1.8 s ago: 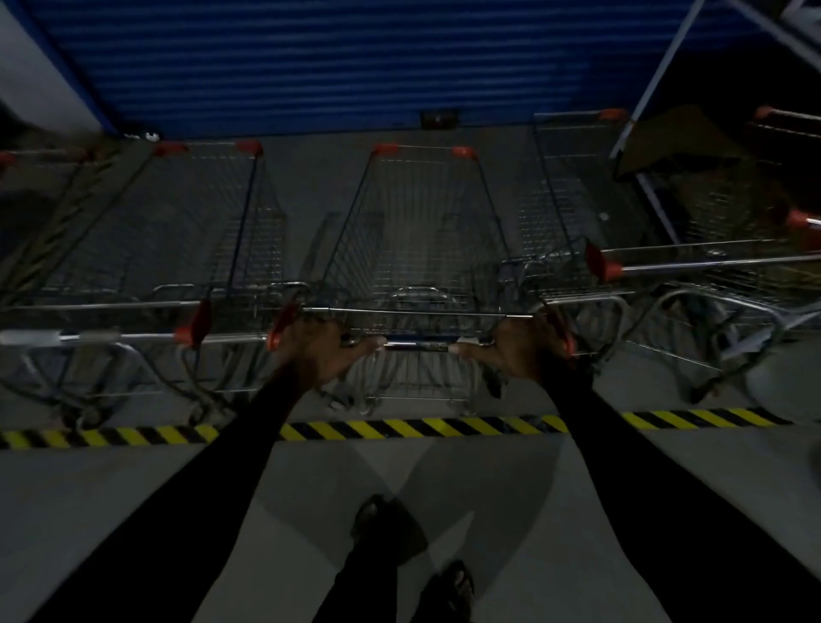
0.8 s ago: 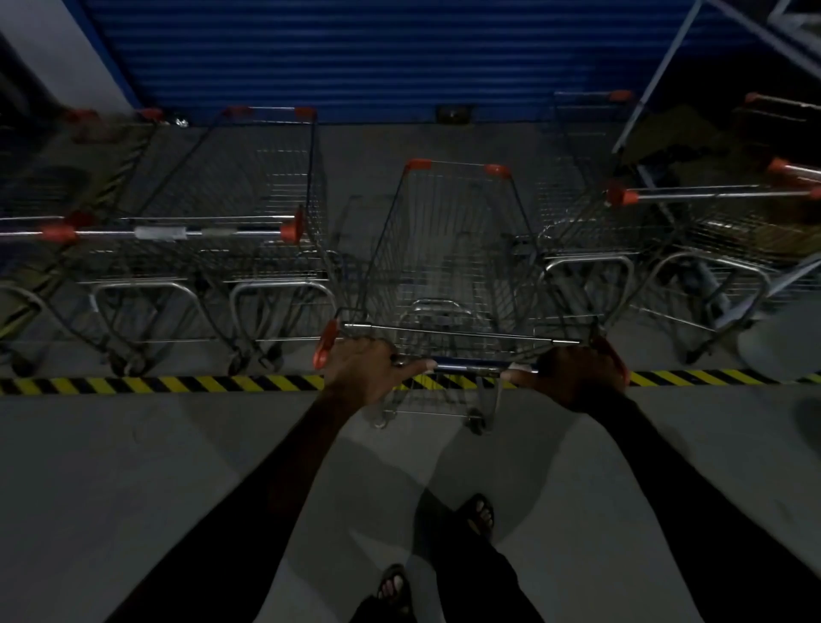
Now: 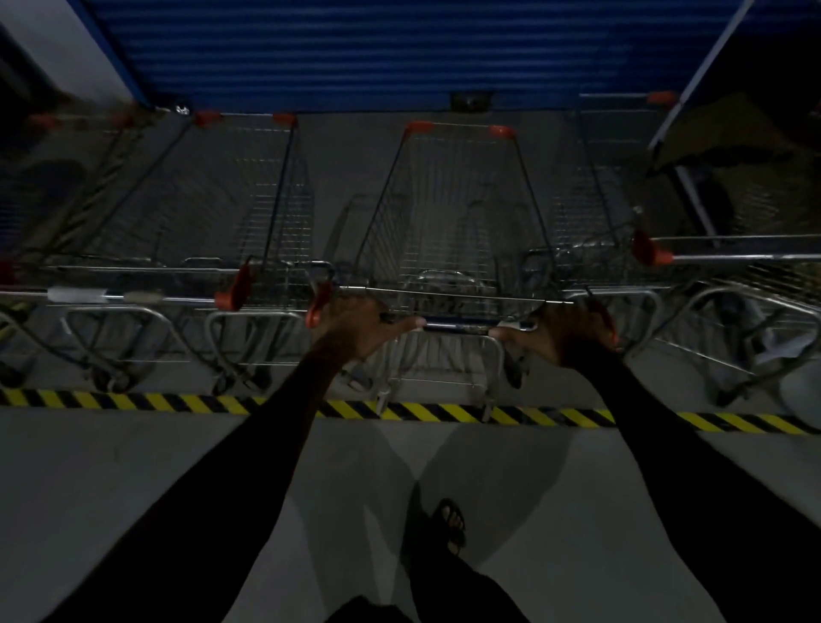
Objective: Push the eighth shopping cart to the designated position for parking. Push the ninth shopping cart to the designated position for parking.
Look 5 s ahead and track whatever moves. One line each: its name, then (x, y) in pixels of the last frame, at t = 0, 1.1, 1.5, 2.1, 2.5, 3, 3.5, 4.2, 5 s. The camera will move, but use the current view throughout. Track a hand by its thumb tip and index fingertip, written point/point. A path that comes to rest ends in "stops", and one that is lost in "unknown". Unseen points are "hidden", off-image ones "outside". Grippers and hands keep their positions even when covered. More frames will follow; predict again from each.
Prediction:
wire shopping cart with white handle label: (449, 244) (434, 227) (423, 231) (422, 233) (423, 233) (421, 229) (402, 235) stops
left hand: (425, 319)/(386, 334) (406, 286)/(363, 307) (388, 295)/(342, 314) (386, 295)/(346, 312) (380, 298)/(354, 305) (392, 305)/(380, 292) (585, 380)/(579, 368) (803, 379)/(790, 366) (762, 257)/(697, 261)
right hand: (492, 329)/(543, 348) (472, 291)/(526, 303) (456, 300)/(505, 314) (459, 296)/(489, 309) (458, 297)/(486, 308) (502, 313)/(511, 302) (664, 421)/(698, 403) outside outside

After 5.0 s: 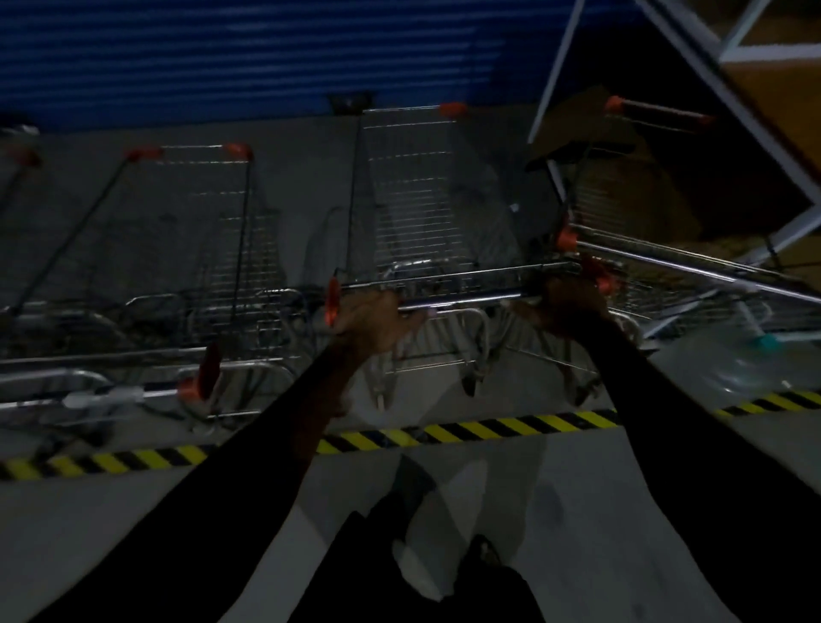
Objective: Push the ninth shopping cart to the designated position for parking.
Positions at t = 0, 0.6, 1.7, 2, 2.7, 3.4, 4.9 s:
wire shopping cart missing one orange corner: (430, 231) (438, 285) (423, 391) (428, 333) (400, 247) (391, 250) (399, 256)
left hand: (433, 307)/(401, 308) (456, 432)/(387, 447) outside (415, 551)/(339, 544) (385, 362)/(334, 368) (371, 368)/(334, 369) (359, 365)/(344, 340)
right hand: (503, 306)/(524, 301) (540, 413)/(549, 395) outside/(554, 610) (512, 541)/(529, 489) (461, 352)/(492, 339) (443, 351)/(462, 343) (474, 349)/(476, 328)

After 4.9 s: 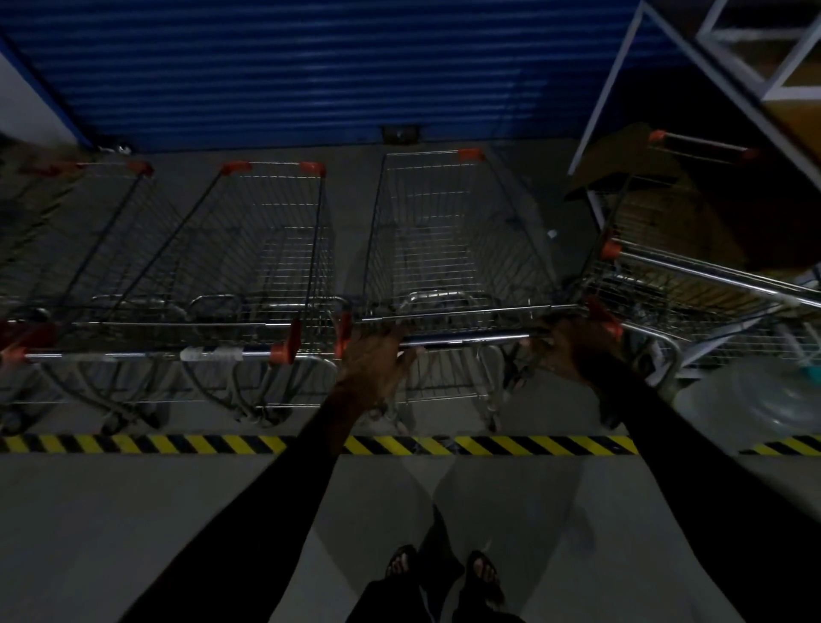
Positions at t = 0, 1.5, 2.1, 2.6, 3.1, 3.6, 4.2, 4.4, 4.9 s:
wire shopping cart missing one orange corner: (449, 263) (439, 268) (425, 269) stops
wire shopping cart with orange corners: (699, 257) (699, 257) (699, 257) (699, 257) (699, 257) (698, 242) (710, 261) (724, 284) (761, 342)
left hand: (422, 343)/(406, 325) (406, 349)/(383, 333) (515, 407)/(512, 383) (699, 463)/(697, 433) (753, 368)/(735, 347) (714, 270)/(663, 264) (776, 322)/(688, 321) (815, 368)/(717, 352) outside/(796, 484)
right hand: (524, 338)/(525, 322) (509, 332)/(520, 343) (600, 401)/(612, 389) (801, 500)/outside outside (785, 302)/(798, 308) outside outside outside

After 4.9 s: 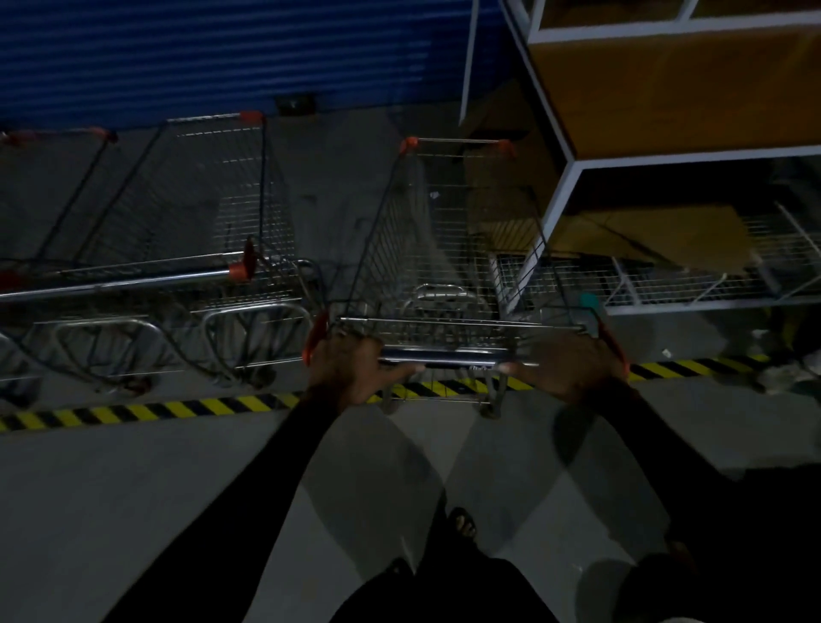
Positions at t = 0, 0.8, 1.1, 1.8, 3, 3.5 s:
wire shopping cart with orange corners: (452, 263) (423, 294) (415, 250) (412, 191) (397, 200) (395, 201)
left hand: (422, 366)/(369, 368) (385, 421)/(331, 414) (387, 344)/(338, 345) (383, 249)/(340, 266) (372, 261)/(325, 276) (361, 259)/(340, 253)
right hand: (500, 361)/(530, 359) (467, 420)/(522, 425) (455, 335)/(498, 338) (431, 234)/(463, 246) (431, 250)/(464, 262) (442, 233)/(467, 241)

